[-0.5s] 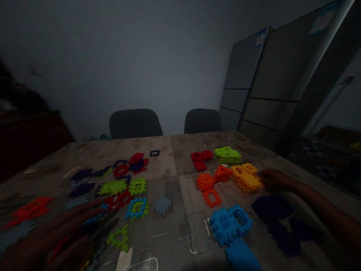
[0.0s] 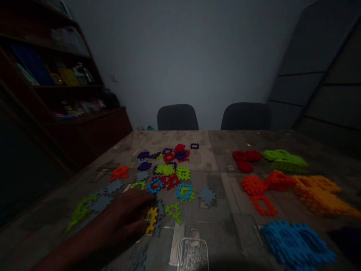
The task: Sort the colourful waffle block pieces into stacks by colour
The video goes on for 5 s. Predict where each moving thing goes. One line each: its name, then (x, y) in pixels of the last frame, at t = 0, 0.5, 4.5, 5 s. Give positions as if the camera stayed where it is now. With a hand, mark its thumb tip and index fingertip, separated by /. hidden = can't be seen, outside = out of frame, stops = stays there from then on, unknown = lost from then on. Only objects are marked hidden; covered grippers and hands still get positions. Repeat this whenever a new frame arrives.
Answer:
yellow lattice waffle piece: (151, 220) (159, 217) hidden hidden
left hand: (143, 216)/(154, 201) (150, 223)/(161, 196) outside/(105, 249) (116, 216)/(128, 199)

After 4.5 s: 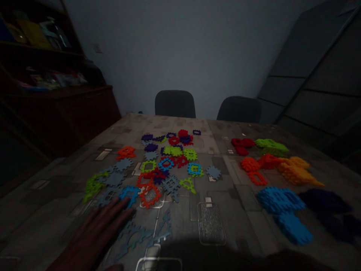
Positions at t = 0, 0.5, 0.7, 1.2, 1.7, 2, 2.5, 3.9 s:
grey triangular waffle piece: (163, 229) (163, 229) (163, 229) (163, 229) (179, 224) (182, 224) stops
grey triangular waffle piece: (133, 239) (133, 239) (133, 239) (133, 239) (144, 228) (150, 223) (149, 229) (159, 236)
grey lattice square waffle piece: hidden (138, 213) (138, 213) (141, 222) (151, 209) hidden hidden hidden
left hand: (118, 256)/(128, 215) (135, 187)/(143, 174) (139, 184)/(147, 174) (143, 232)/(158, 207) (150, 215)/(158, 211) (146, 214)/(158, 218) (149, 214)/(152, 225) (159, 244)/(156, 230)

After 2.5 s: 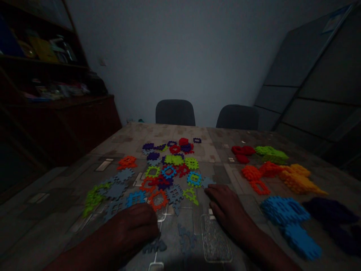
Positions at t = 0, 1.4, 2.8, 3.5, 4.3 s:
grey triangular waffle piece: (187, 239) (188, 237) (172, 246) (174, 252) (174, 252)
grey triangular waffle piece: (154, 245) (163, 253) outside stops
grey triangular waffle piece: hidden (177, 206) (177, 206) (174, 212) (173, 245)
left hand: (153, 228)/(155, 241) (162, 262)/(159, 247) (145, 211)/(154, 208) (145, 211)/(155, 208) (145, 214)/(154, 213)
right hand: (215, 202)/(206, 191) (199, 249)/(189, 230) (179, 251)/(179, 225) (179, 215)/(180, 213) outside/(170, 227)

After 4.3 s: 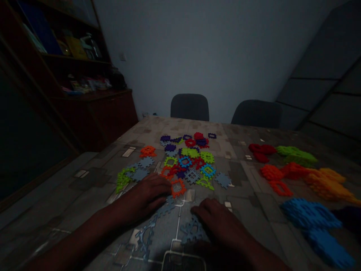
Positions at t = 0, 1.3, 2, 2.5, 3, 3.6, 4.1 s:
grey triangular waffle piece: (193, 236) (195, 234) (194, 229) (201, 239) (196, 232) (195, 231) (193, 230)
grey triangular waffle piece: (145, 239) hidden (152, 247) (195, 227) (194, 227) (195, 227) (198, 218)
left hand: (167, 198)/(174, 197) (153, 236)/(157, 225) (148, 259)/(153, 245) (191, 236)/(196, 225) (182, 211)/(186, 207) (182, 221)/(186, 219) (182, 206)/(186, 207)
right hand: (201, 252)/(188, 212) (204, 233)/(185, 224) (204, 237)/(195, 222) (219, 208)/(210, 198) (197, 252)/(189, 212) (201, 245)/(194, 224) (204, 230)/(198, 212)

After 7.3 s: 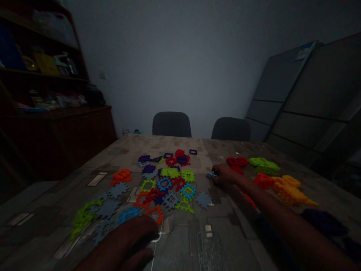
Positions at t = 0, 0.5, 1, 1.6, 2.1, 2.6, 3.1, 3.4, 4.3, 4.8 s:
grey lattice square waffle piece: hidden hidden hidden hidden hidden (139, 244) (140, 245) (142, 250) (147, 262) (147, 262)
grey solid square waffle piece: (203, 199) (203, 199) (203, 199) (203, 199) (203, 199) (205, 204) (206, 207) (206, 210) (209, 219) (208, 219)
grey solid square waffle piece: (108, 209) (108, 209) (108, 209) (108, 209) (108, 209) (108, 209) (108, 209) (108, 209) (147, 217) (171, 223)
right hand: (211, 178)/(211, 174) (211, 180)/(209, 176) (208, 181)/(206, 176) (209, 176)/(207, 172) (212, 192)/(205, 181) (206, 212)/(206, 200) (206, 215)/(207, 206) (207, 220)/(206, 204) (212, 229)/(206, 209) (213, 230)/(206, 208)

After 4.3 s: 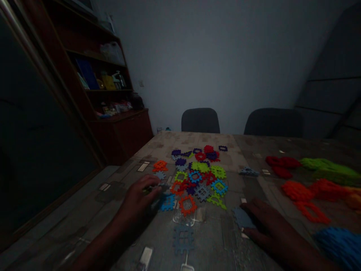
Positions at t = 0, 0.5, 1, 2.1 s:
grey solid square waffle piece: (243, 218) (242, 219) (240, 223) (243, 228)
grey solid square waffle piece: (182, 202) (203, 212) (240, 219) (243, 224)
left hand: (161, 187)/(162, 188) (201, 207)/(201, 199) (212, 199)/(217, 193) (155, 175)/(148, 175)
right hand: (247, 229)/(239, 207) (249, 230)/(240, 207) (252, 238)/(238, 203) (247, 237)/(234, 213)

